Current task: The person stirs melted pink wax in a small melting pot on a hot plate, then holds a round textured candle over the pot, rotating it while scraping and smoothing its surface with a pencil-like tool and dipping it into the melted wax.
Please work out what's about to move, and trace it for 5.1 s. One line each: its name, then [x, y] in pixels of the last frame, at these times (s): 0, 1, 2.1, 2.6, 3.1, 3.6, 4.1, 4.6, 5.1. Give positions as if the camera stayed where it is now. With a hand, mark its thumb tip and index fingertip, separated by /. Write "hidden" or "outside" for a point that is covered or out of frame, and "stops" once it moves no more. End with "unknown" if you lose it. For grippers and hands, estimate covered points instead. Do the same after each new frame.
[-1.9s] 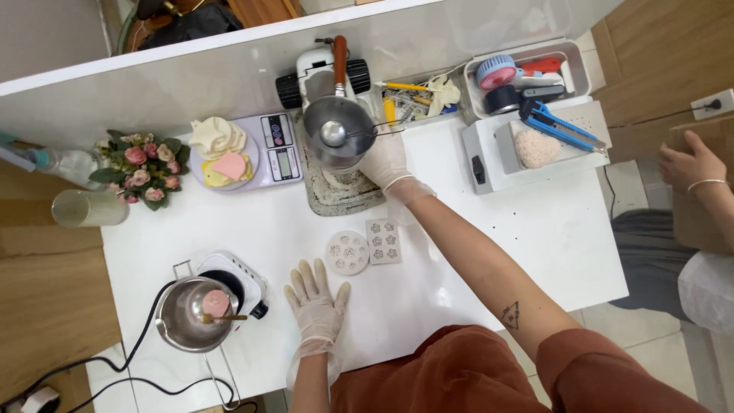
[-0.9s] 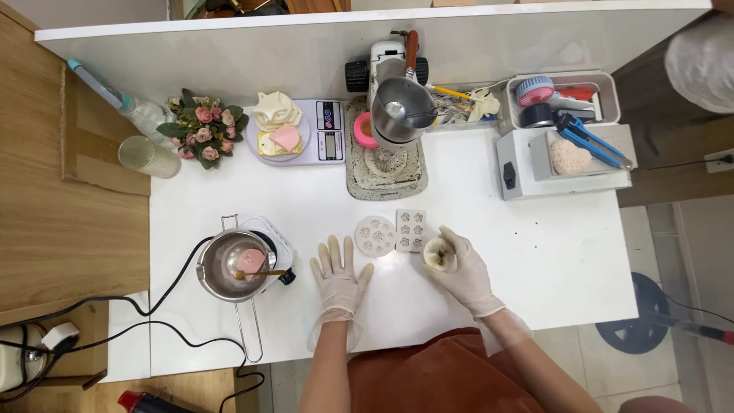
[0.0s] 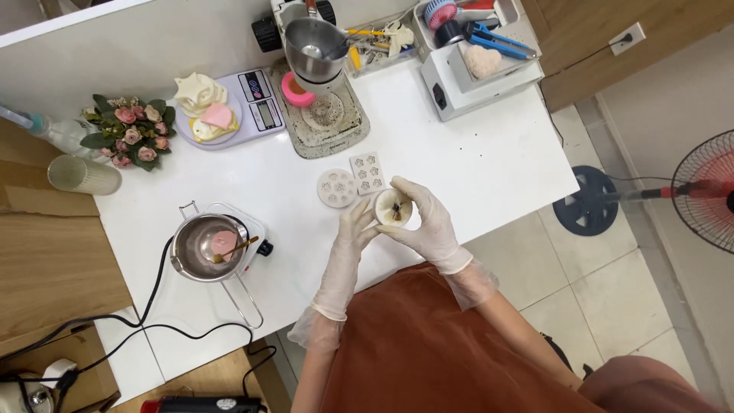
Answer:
small round white silicone cup mold: [393, 208] [328, 250] [319, 248] [323, 245] [328, 252] [336, 264] [348, 256] [407, 209] [375, 142]
left hand: [344, 212]/[371, 198] [335, 253]/[343, 224] [320, 242]/[327, 225] [291, 232]/[321, 222] [303, 238]/[329, 226] [326, 249]/[340, 236] [332, 245]/[346, 230] [341, 262]/[351, 245] [310, 248]/[323, 233]
right hand: [381, 228]/[398, 178] [362, 241]/[361, 225] [347, 239]/[342, 243] [355, 232]/[345, 245] [356, 245]/[343, 246] [357, 252]/[349, 257] [376, 242]/[371, 248] [428, 206]/[418, 205] [391, 136]/[385, 142]

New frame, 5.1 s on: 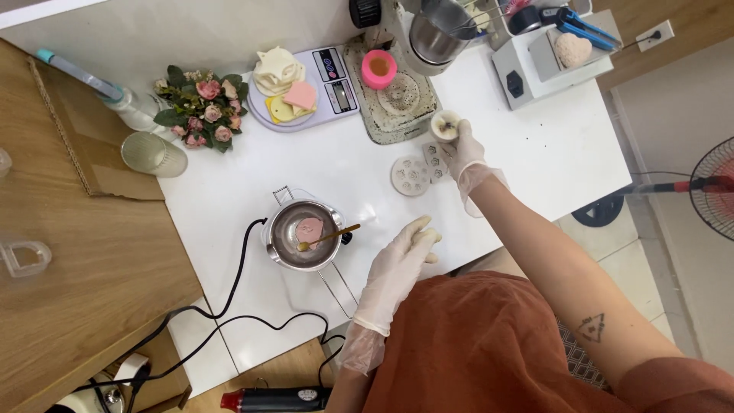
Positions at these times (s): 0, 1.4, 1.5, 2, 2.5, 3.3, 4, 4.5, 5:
small round white silicone cup mold: [445, 126] [411, 81] [407, 78] [416, 83] stops
pale pink textured heart candle: [572, 49] [572, 49] [572, 49] [572, 49] [572, 49] [588, 56] [593, 62] [615, 81] [555, 127]
left hand: [431, 236]/[428, 220] [441, 216]/[430, 201] [442, 217]/[431, 201] [450, 230]/[439, 217] [481, 236]/[461, 226] [561, 120]/[525, 121] [554, 62]/[550, 58] [557, 81]/[585, 57] [505, 131]/[522, 98]
right hand: [460, 121]/[448, 127] [416, 69]/[412, 78] [410, 68]/[407, 70] [426, 106]/[433, 91] [517, 154]/[532, 135] [541, 92]/[577, 62] [588, 106]/[593, 75] [603, 85]/[591, 77] [588, 110]/[575, 105]

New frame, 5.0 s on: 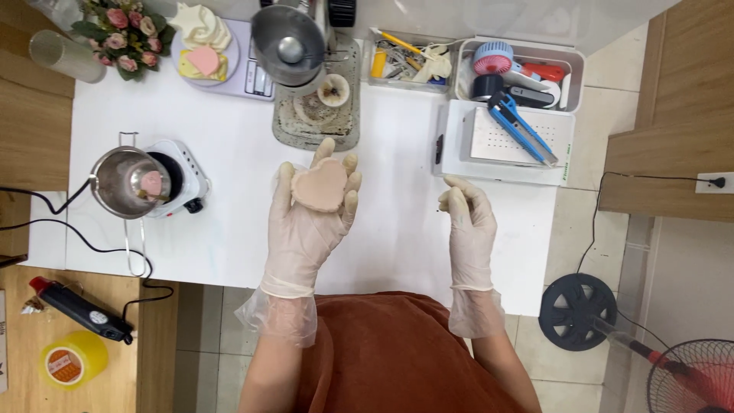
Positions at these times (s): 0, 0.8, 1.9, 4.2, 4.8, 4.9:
pale pink textured heart candle: [320, 186] [80, 227] [38, 198] hidden [105, 263] [117, 254]
yellow pencil-like sculpting tool: [400, 42] hidden hidden [409, 41] [438, 182] [390, 216]
left hand: [283, 167]/[327, 143] [90, 205]/[126, 178] [61, 188]/[106, 172] unknown
right hand: [451, 193]/[446, 181] [167, 215]/[173, 206] [121, 176]/[136, 155] [430, 50]/[433, 47] [461, 145]/[438, 163] [438, 172]/[408, 177]

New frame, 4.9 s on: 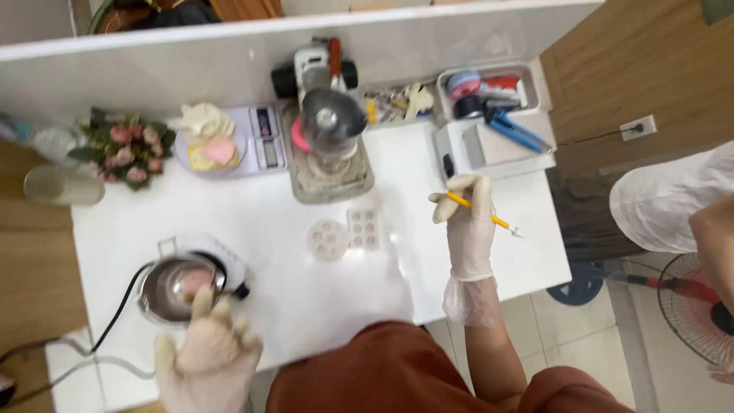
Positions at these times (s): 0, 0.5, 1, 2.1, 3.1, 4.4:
pale pink textured heart candle: [209, 343] [183, 350] [147, 377] [153, 347] hidden [166, 315]
yellow pencil-like sculpting tool: [479, 211] [323, 321] [266, 373] [252, 348] [233, 311] [211, 309]
left hand: [159, 333]/[206, 285] [139, 347]/[183, 308] [102, 373]/[154, 329] [179, 355]/[129, 301] [177, 295]/[159, 279] [141, 302]/[178, 280]
right hand: [482, 171]/[453, 183] [289, 308]/[277, 316] [226, 374]/[223, 368] [217, 340]/[208, 340] [198, 315]/[203, 313] [175, 314]/[187, 314]

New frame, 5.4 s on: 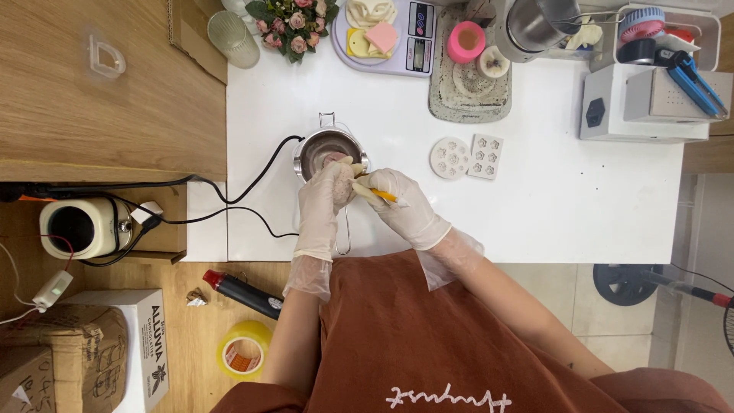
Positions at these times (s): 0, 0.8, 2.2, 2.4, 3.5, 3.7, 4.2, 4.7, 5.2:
pale pink textured heart candle: [342, 189] [339, 185] [320, 176] [319, 176] [315, 172] [317, 171] [315, 168] stops
yellow pencil-like sculpting tool: [383, 194] [384, 175] [383, 200] [379, 201] [374, 192] [365, 192] [370, 194] [365, 190] [381, 198]
left hand: [341, 166]/[349, 157] [334, 160]/[344, 156] [306, 152]/[331, 148] [305, 152]/[329, 148] [303, 151]/[318, 149] [306, 148]/[320, 148] [303, 144]/[317, 145] stops
right hand: [356, 192]/[365, 191] [357, 180]/[361, 178] [382, 194]/[353, 173] [381, 187]/[347, 176] [371, 194]/[361, 178] [372, 199]/[357, 183] [380, 199]/[363, 183] [380, 199]/[361, 183] [387, 201]/[368, 187]

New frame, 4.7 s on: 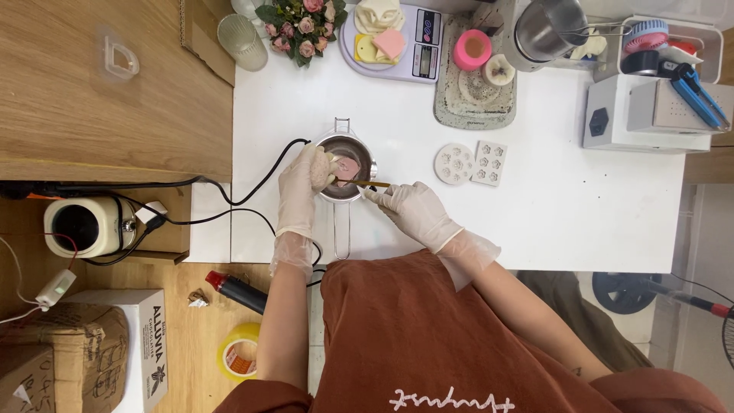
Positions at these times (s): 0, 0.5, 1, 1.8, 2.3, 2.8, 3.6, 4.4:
pale pink textured heart candle: [320, 170] [321, 169] [320, 170] [333, 178] [337, 180] [335, 179] [340, 181] [343, 178]
yellow pencil-like sculpting tool: [369, 195] [385, 203] [385, 202] [374, 194] [369, 193] [369, 183] hidden hidden
left hand: [311, 145]/[322, 148] [310, 145]/[321, 148] [309, 147]/[321, 148] [323, 153]/[349, 152] [328, 156]/[353, 153] [327, 153]/[344, 147] [338, 164]/[345, 161] [338, 161]/[345, 155]
right hand: [384, 205]/[365, 187] [391, 207]/[372, 192] [382, 204]/[373, 192] [368, 198]/[367, 185] [368, 200]/[370, 189] [375, 195]/[371, 168] [380, 194]/[356, 170] [376, 183]/[362, 168]

